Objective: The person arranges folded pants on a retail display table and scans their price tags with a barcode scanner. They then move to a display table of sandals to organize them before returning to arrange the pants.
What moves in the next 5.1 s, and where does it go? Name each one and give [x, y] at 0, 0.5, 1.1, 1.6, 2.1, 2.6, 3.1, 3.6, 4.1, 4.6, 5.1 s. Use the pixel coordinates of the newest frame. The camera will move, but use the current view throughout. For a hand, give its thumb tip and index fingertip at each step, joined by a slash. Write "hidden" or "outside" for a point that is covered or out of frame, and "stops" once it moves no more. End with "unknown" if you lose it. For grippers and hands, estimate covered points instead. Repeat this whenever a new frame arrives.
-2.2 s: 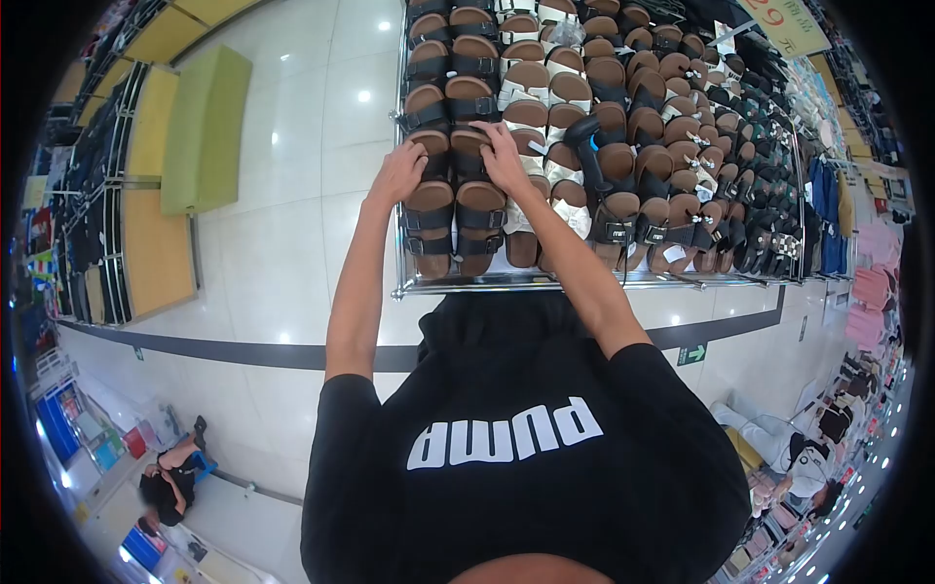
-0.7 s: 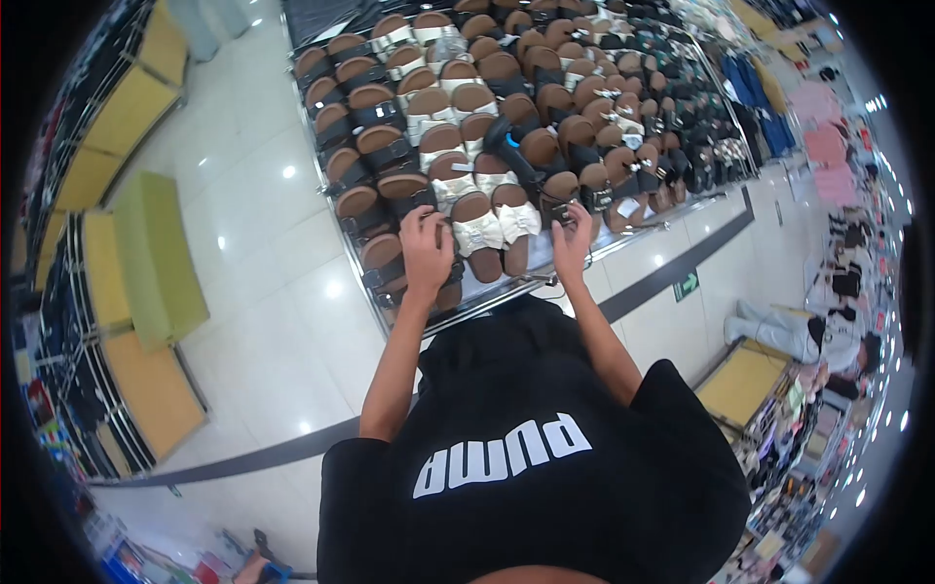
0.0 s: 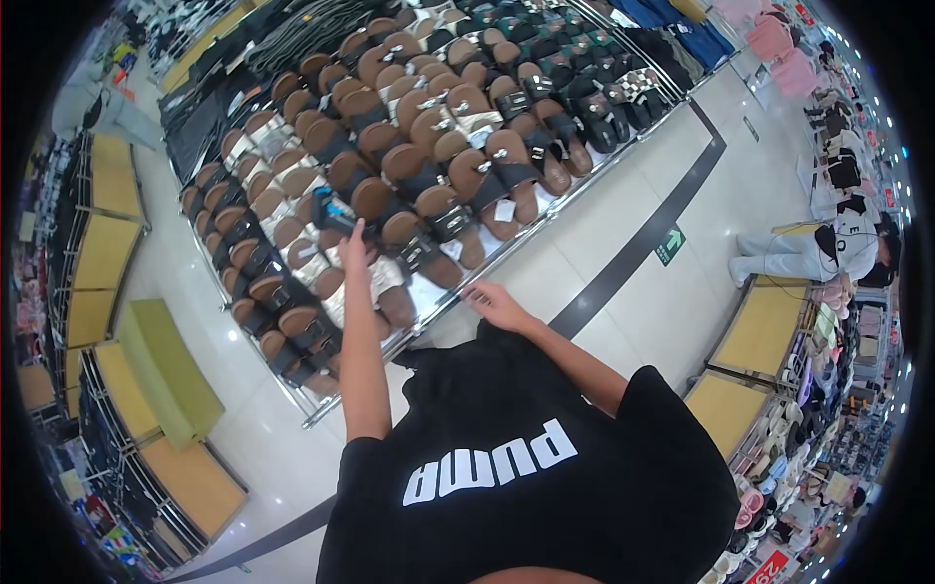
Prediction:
black and blue barcode scanner: [333, 213] [347, 231] [446, 203] [472, 222] [491, 236] [487, 239] [492, 235] [492, 231] [454, 204] [477, 164] [460, 190]
brown sandal with black strap: [539, 153] [539, 153] [539, 153] [551, 143] [543, 132] [538, 133] [543, 143] stops
left hand: [361, 221]/[360, 229] [367, 247]/[364, 251] [468, 229]/[461, 232] [495, 238]/[487, 242] [509, 252]/[507, 257] [507, 254]/[502, 259] [513, 250]/[506, 254] [512, 246]/[508, 250] [481, 225]/[462, 225] [493, 198]/[482, 196] [468, 216]/[466, 219]
right hand: [471, 300]/[466, 293] [544, 197]/[545, 185] [553, 146]/[570, 116] [574, 140]/[575, 118] [562, 133]/[570, 115] [553, 137]/[569, 122] [559, 141]/[559, 126] [559, 146]/[558, 132] [552, 146]/[562, 128] [558, 186]/[563, 176] [538, 159]/[540, 159]

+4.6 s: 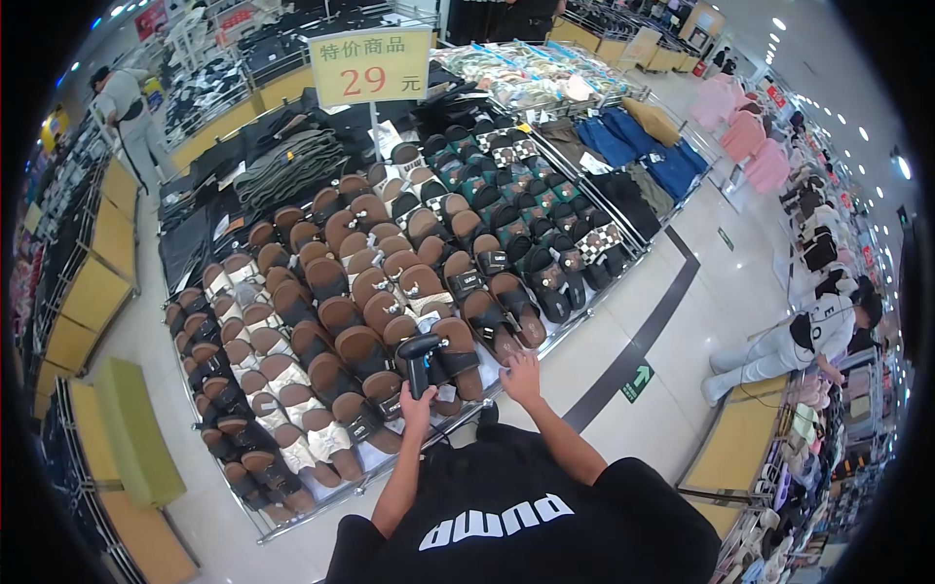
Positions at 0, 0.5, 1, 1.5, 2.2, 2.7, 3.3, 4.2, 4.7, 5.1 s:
black and blue barcode scanner: [416, 361] [396, 389] [332, 457] [321, 460] [295, 484] [238, 496] [173, 356] [162, 218] [179, 190] [174, 186]
left hand: [433, 387]/[423, 382] [407, 404]/[406, 405] [351, 488]/[342, 476] [315, 510]/[308, 493] [233, 501]/[238, 494] [171, 474]/[176, 469] [130, 351]/[132, 338] [134, 241]/[138, 241] [152, 184]/[155, 186] [163, 159]/[166, 162]
right hand: [500, 370]/[506, 360] [480, 348]/[483, 346] [346, 481]/[346, 470] [320, 492]/[329, 479] [271, 501]/[282, 495] [211, 505]/[221, 504] [151, 363]/[165, 355] [143, 216]/[156, 212] [165, 180]/[171, 185] [166, 166]/[169, 180]

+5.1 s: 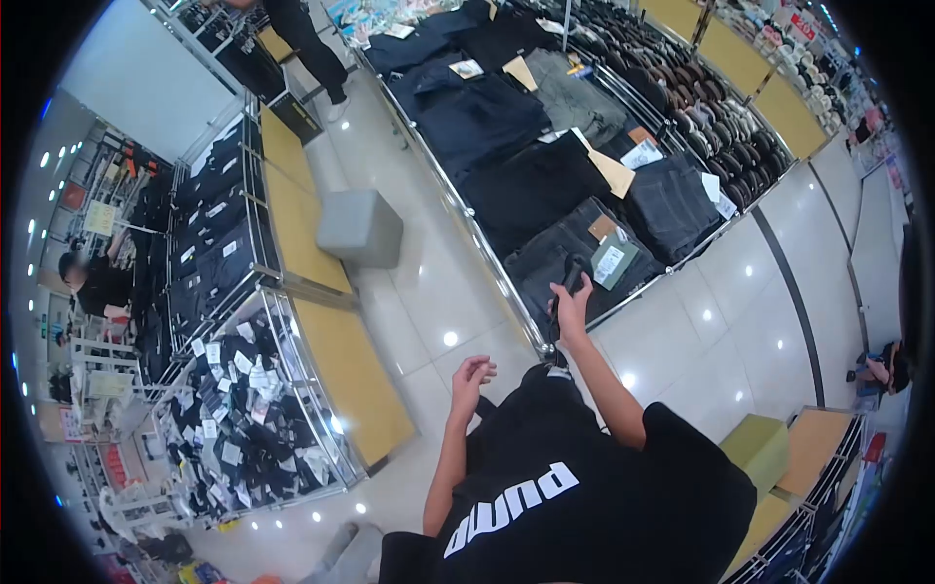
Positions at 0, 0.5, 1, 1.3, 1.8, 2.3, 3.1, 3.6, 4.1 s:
black and blue barcode scanner: [571, 280] [501, 278] [482, 172] [464, 111] stops
left hand: [481, 364]/[485, 358] [455, 359]/[462, 356] [389, 244]/[397, 246] [373, 200]/[380, 198] [372, 132]/[379, 130] [418, 106]/[420, 101] [418, 110]/[417, 109] stops
right hand: [552, 285]/[578, 272] [476, 295]/[510, 281] [457, 183]/[488, 169] [443, 130]/[467, 110] [448, 136]/[468, 120] [443, 129]/[463, 116] [417, 145]/[437, 117] unknown

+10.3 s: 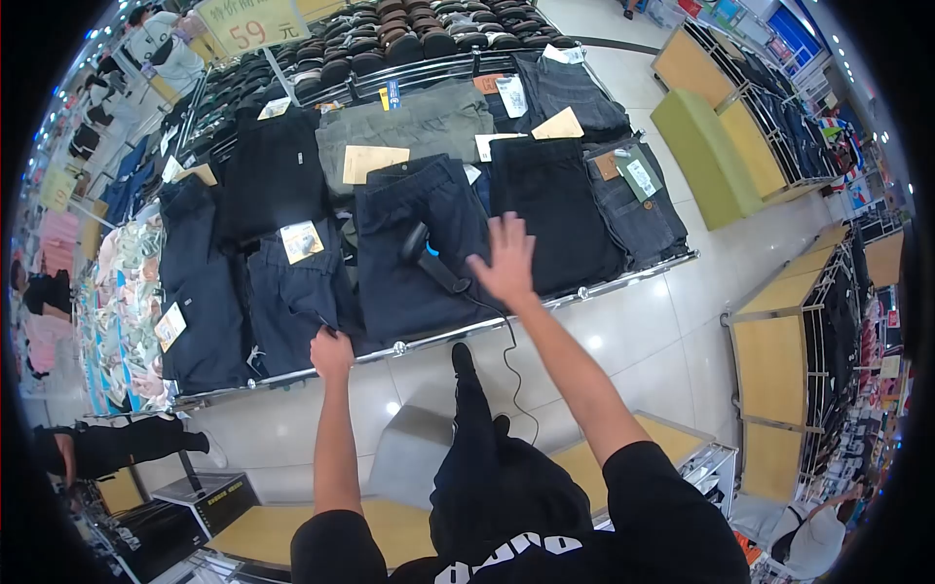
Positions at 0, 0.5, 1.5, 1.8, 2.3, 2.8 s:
left hand: [337, 332]/[330, 331] [335, 330]/[332, 330] [531, 262]/[509, 259] [529, 262]/[506, 261] [508, 256]/[487, 248] [447, 263]/[416, 274]
right hand: [469, 265]/[494, 223] [527, 291]/[527, 239] [630, 220]/[644, 201] [655, 225]/[676, 216] [663, 233]/[681, 241] [655, 219]/[652, 234]

